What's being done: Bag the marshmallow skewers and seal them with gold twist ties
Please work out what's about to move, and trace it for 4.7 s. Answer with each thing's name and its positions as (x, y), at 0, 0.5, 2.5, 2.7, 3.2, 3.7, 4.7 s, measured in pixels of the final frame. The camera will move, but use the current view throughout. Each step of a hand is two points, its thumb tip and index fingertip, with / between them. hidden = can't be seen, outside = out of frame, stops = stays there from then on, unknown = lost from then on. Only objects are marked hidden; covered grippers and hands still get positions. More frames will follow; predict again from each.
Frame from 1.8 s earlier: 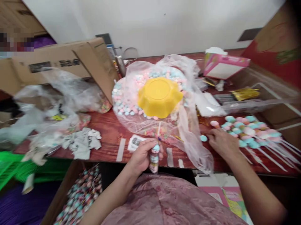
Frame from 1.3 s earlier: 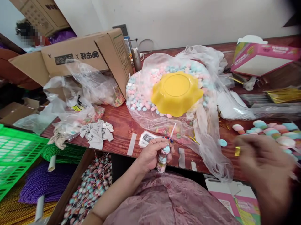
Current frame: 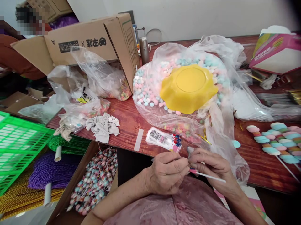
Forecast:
bagged marshmallow skewer: (188, 171) (177, 151) (175, 149) (180, 151) (166, 173) (175, 173) (180, 166)
gold twist tie: hidden hidden hidden hidden (182, 166) (179, 172) (181, 142)
left hand: (182, 174)/(194, 176) (179, 148)/(185, 152) (178, 149)/(179, 156) (180, 151)/(176, 160) (182, 183)/(179, 178) (174, 183)/(172, 178) (185, 151)/(182, 131)
right hand: (191, 164)/(189, 166) (189, 160)/(179, 155) (176, 150)/(180, 155) (182, 152)/(184, 156) (193, 180)/(181, 177) (184, 174)/(180, 175) (187, 146)/(181, 149)

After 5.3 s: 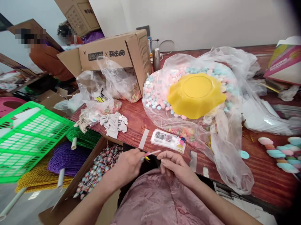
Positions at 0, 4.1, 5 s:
marshmallow skewer: hidden (206, 142) (193, 142)
clear printed candy bag: (168, 140) (172, 140) (177, 143)
left hand: (138, 159)/(142, 159) (171, 138)/(167, 138) (173, 143)/(176, 137)
right hand: (164, 161)/(161, 163) (234, 157)/(228, 154) (226, 155)/(215, 150)

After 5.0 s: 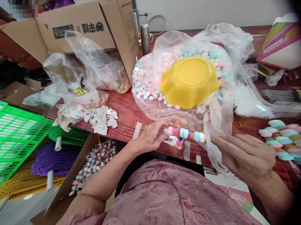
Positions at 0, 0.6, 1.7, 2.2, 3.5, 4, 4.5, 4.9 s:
marshmallow skewer: (187, 134) (177, 140) (183, 152) (182, 154) (170, 142) (168, 144) (164, 141) (165, 136)
clear printed candy bag: (172, 138) (170, 141) (175, 154) (172, 153) (168, 143) (167, 144) (164, 142) (165, 136)
left hand: (167, 136)/(170, 129) (176, 147)/(174, 139) (181, 180)/(175, 162) (182, 177)/(179, 161) (172, 151)/(170, 145) (175, 157)/(170, 148) (177, 153)/(172, 141) (174, 142)/(173, 133)
right hand: (221, 144)/(211, 141) (203, 141)/(195, 140) (214, 153)/(203, 150) (220, 164)/(201, 160) (185, 143)/(179, 147) (188, 146)/(180, 148) (175, 139)/(170, 143) (182, 130)/(173, 127)

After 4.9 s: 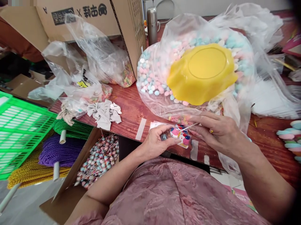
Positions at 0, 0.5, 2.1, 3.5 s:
marshmallow skewer: (172, 133) (166, 136) (167, 139) (157, 158)
clear printed candy bag: (172, 134) (167, 136) (167, 141) (156, 158)
gold twist tie: (211, 131) hidden (171, 124) hidden
left hand: (182, 140)/(181, 130) (174, 133)/(174, 134) unknown

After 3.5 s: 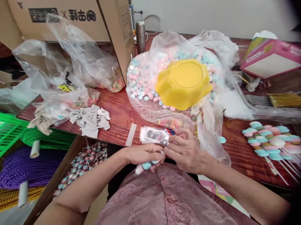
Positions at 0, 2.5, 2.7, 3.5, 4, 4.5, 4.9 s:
marshmallow skewer: (149, 164) (162, 144) (159, 147) (167, 152) (156, 143) (160, 149) (164, 153)
clear printed candy bag: (148, 165) (161, 145) (158, 149) (167, 155) (156, 146) (159, 151) (163, 155)
gold twist tie: hidden hidden hidden (230, 122) (230, 122) (232, 126) (235, 129)
left hand: (168, 158)/(159, 164) (171, 138)/(164, 140) (167, 136)/(161, 139) (175, 139)/(170, 144) (158, 129)/(160, 131) (163, 137)/(164, 137) (174, 142)/(174, 143)
right hand: (170, 150)/(165, 153) (259, 149)/(251, 143) (243, 133)/(235, 133) (235, 125)/(230, 125) unknown

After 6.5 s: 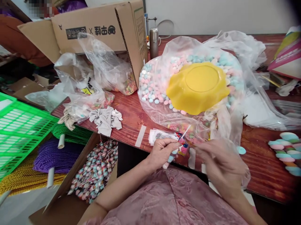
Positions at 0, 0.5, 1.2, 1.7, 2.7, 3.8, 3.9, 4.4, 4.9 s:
marshmallow skewer: (171, 156) (167, 156) (165, 173) (166, 184) (183, 173) (177, 148) (168, 147) (130, 159) hidden
clear printed candy bag: (170, 157) (166, 158) (164, 173) (164, 183) (184, 178) (176, 148) (168, 147) (130, 159) hidden
gold twist tie: (184, 146) (169, 142) (180, 160) (182, 177) hidden (190, 147) (175, 142) (138, 163) hidden
left hand: (181, 143)/(180, 149) (175, 144)/(172, 153) (185, 175)/(178, 174) (185, 197)/(182, 196) (190, 141)/(194, 140) (169, 150)/(181, 137) (169, 152)/(172, 148) (129, 154)/(130, 152) (130, 156)/(134, 152)
right hand: (196, 147)/(191, 145) (177, 147)/(177, 134) (189, 171)/(187, 176) (189, 187)/(181, 188) (182, 147)/(184, 153) (192, 146)/(189, 143) (175, 148)/(178, 150) (149, 170)/(146, 167) (216, 140)/(185, 133)

